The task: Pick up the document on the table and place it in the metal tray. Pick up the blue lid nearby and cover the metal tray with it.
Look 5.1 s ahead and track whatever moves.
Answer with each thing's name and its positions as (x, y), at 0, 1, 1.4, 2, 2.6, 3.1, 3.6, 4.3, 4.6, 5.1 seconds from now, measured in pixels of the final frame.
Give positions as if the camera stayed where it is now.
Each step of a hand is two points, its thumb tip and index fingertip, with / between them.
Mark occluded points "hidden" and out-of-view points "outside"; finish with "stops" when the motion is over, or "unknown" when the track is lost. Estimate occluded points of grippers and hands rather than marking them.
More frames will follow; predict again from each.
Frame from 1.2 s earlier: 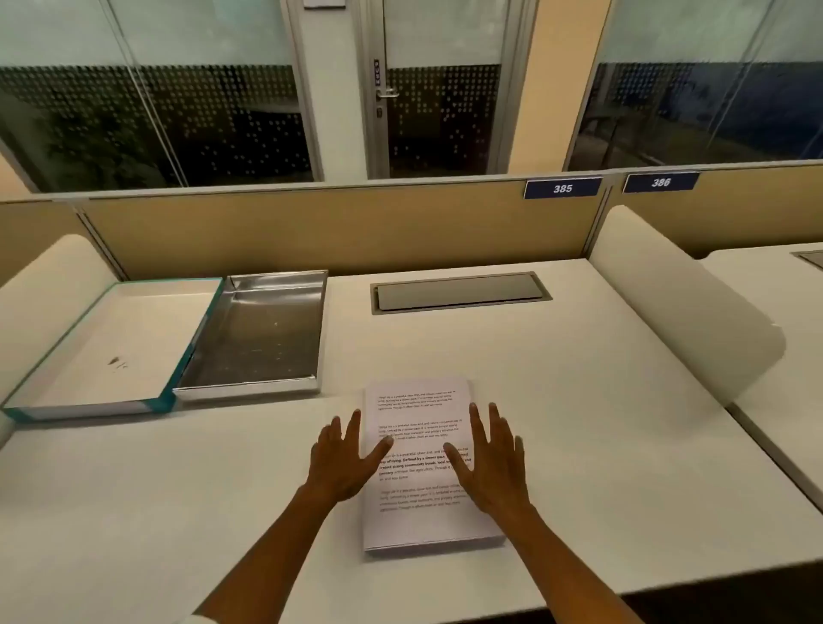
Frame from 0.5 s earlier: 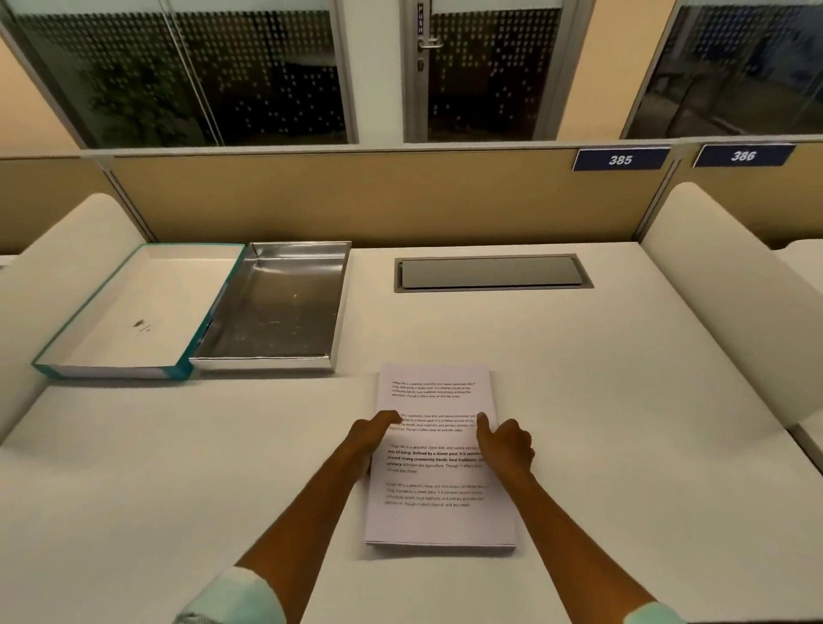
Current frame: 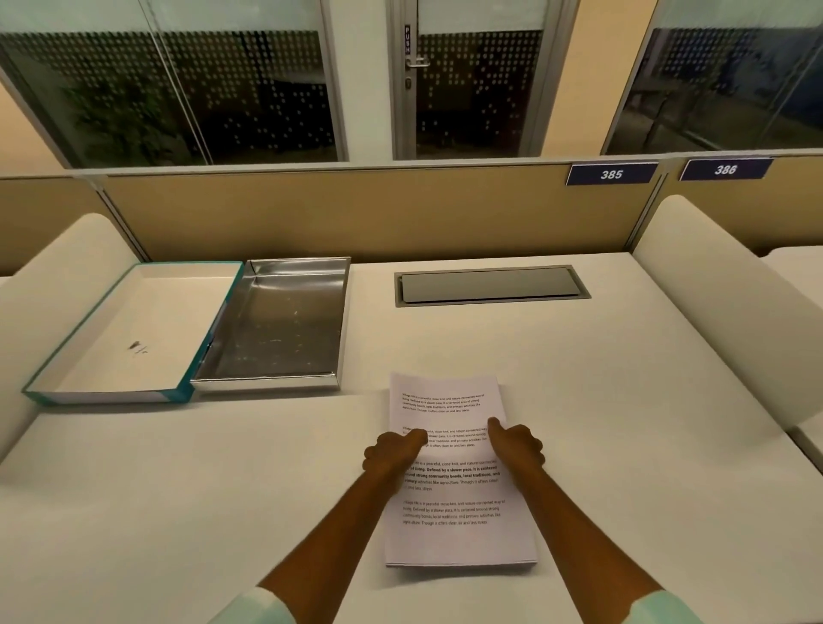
stack of printed paper: (453, 466) (452, 465) (444, 445) (334, 328) (271, 301) (275, 315) (276, 317) (275, 316) (256, 315) (256, 315)
left hand: (425, 436)/(410, 447) (408, 460)/(394, 446) (402, 439)/(394, 431) (295, 323)/(286, 321) (240, 293)/(231, 298) (263, 329)/(246, 307) (255, 368)/(241, 324) (256, 353)/(251, 341) (222, 333)/(201, 310) (75, 370)/(81, 386)
right hand: (492, 419)/(503, 442) (503, 453)/(500, 456) (491, 429)/(493, 427) (380, 311)/(390, 309) (310, 285)/(324, 287) (299, 318)/(319, 297) (310, 317)/(337, 336) (309, 321)/(331, 331) (260, 363)/(296, 310) (175, 377)/(175, 357)

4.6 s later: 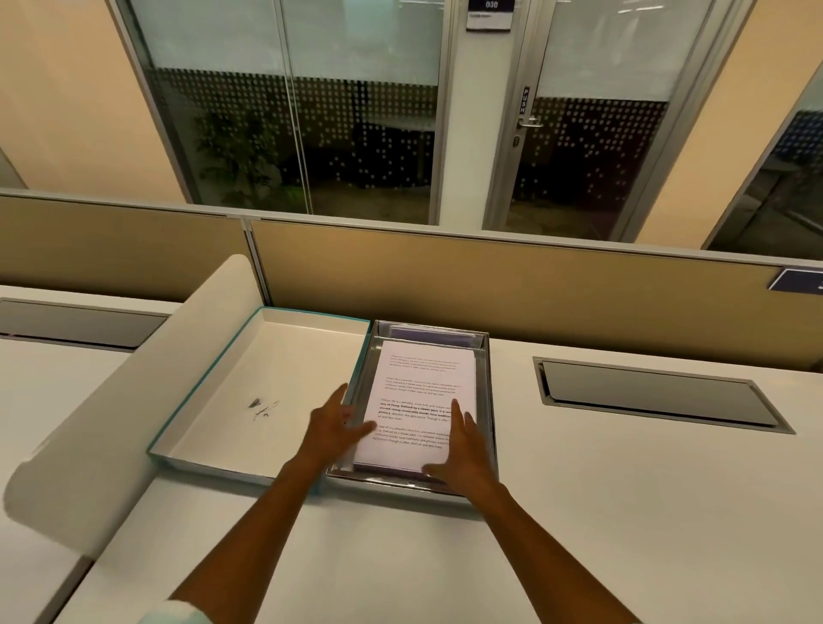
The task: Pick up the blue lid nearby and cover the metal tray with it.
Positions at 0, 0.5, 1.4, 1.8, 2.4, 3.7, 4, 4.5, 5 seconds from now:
blue box lid: (270, 394) (270, 394) (271, 370) (354, 337) (412, 383) (423, 401) (423, 404) (421, 412) (423, 412)
left hand: (375, 426)/(347, 389) (215, 450)/(214, 466) (281, 443)/(256, 434) (336, 442)/(313, 418) (372, 484)/(370, 435) (393, 446)/(370, 409) (397, 436)/(372, 420) (403, 394)/(382, 363) (407, 387)/(384, 361)
right hand: (408, 466)/(448, 402) (317, 474)/(316, 444) (311, 433)/(312, 431) (397, 340)/(381, 351) (476, 412)/(483, 421) (439, 447)/(465, 414) (435, 434)/(461, 418) (442, 390)/(465, 364) (440, 380)/(464, 358)

